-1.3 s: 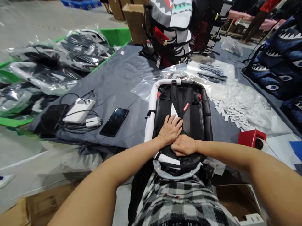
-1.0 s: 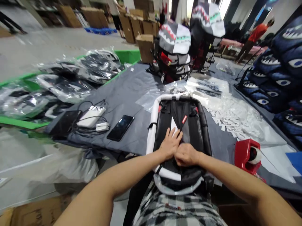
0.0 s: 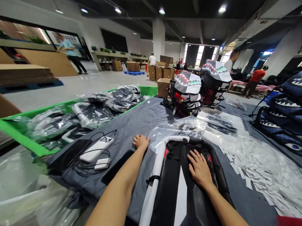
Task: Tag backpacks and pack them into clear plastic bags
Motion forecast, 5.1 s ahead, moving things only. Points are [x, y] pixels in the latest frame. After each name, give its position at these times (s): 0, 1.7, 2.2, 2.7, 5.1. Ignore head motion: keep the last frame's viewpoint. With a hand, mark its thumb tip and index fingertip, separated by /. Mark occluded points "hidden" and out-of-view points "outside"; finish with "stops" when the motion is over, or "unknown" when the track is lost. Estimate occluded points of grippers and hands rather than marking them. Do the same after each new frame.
clear plastic bag: [172, 132] [176, 171] [180, 172] [185, 173] [180, 203]
right hand: [191, 164]/[187, 155] [294, 199]/[279, 190] unknown

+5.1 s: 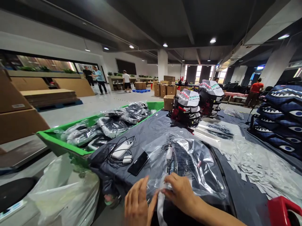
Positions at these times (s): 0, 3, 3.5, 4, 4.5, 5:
black and white shark backpack: [193, 185] [194, 198] [197, 193] [197, 172] [197, 155] [197, 153]
clear plastic bag: [184, 169] [194, 182] [198, 195] [198, 178] [197, 164] [196, 160]
left hand: [154, 190]/[149, 178] [159, 164]/[160, 167] [156, 207]/[154, 213] unknown
right hand: [162, 185]/[163, 183] [245, 219]/[237, 205] outside unknown

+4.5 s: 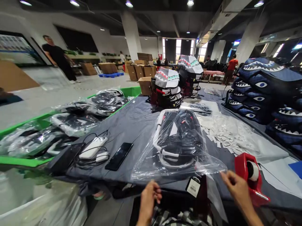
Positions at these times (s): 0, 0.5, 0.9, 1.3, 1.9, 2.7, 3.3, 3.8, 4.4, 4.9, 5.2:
clear plastic bag: [178, 144] [178, 141] [176, 142] [176, 149] [176, 149] [176, 149] [177, 149] [176, 154] [179, 153] [175, 155] [180, 154]
left hand: [153, 176]/[157, 182] [170, 156]/[175, 148] [174, 157]/[170, 155] [186, 182]/[188, 174] [203, 185]/[195, 192] [212, 206]/[213, 208] [207, 150]/[207, 147] [209, 194]/[211, 185] [131, 192]/[130, 195] [121, 206]/[121, 206] [138, 177]/[141, 184]
right hand: [214, 171]/[219, 181] [184, 158]/[182, 146] [181, 156]/[183, 154] [208, 183]/[210, 171] [212, 198]/[208, 200] [223, 200]/[220, 191] [220, 159]/[216, 159] [227, 192]/[227, 194] [231, 194]/[234, 195] [243, 198]/[242, 197] [216, 177]/[222, 188]

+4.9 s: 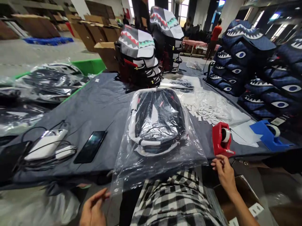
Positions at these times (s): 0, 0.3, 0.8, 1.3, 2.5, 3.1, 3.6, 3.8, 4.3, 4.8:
clear plastic bag: [158, 135] [163, 133] [161, 135] [160, 131] [159, 127] [159, 124] [156, 124] [155, 123] [155, 123] [157, 123]
left hand: [103, 192]/[104, 191] [117, 163]/[123, 168] [109, 158]/[118, 158] [109, 179]/[118, 171] [161, 152]/[156, 148] [158, 143]/[154, 144] stops
right hand: [216, 159]/[215, 158] [197, 147]/[201, 154] [206, 144]/[203, 145] [208, 159]/[204, 155] [202, 136]/[200, 140] [201, 134]/[200, 138] [235, 148]/[233, 152] [229, 143]/[227, 148] [213, 152]/[214, 160] [168, 142]/[172, 142]

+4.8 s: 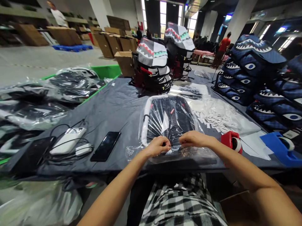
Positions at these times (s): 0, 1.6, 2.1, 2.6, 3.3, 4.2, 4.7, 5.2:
black and white shark backpack: [169, 122] [172, 125] [171, 125] [171, 124] [169, 123] [174, 127] [175, 119] [96, 35]
clear plastic bag: [169, 129] [172, 130] [172, 130] [172, 129] [168, 128] [174, 133] [171, 121] [85, 37]
left hand: [170, 148]/[166, 149] [148, 146]/[145, 150] [148, 145]/[146, 151] [149, 145]/[146, 151] [148, 144]/[147, 149] [147, 130]/[145, 131] [162, 149]/[155, 130] [66, 124]/[71, 115]
right hand: [181, 147]/[185, 148] [245, 161]/[246, 164] [240, 155]/[244, 162] [226, 167]/[232, 173] [156, 144]/[159, 139] [206, 155]/[205, 156] unknown

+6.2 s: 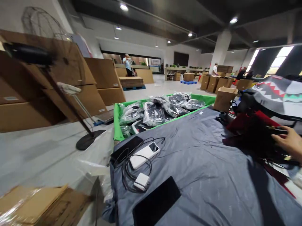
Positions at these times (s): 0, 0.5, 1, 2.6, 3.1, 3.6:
black and white shark backpack: [276, 104] outside hidden hidden hidden hidden

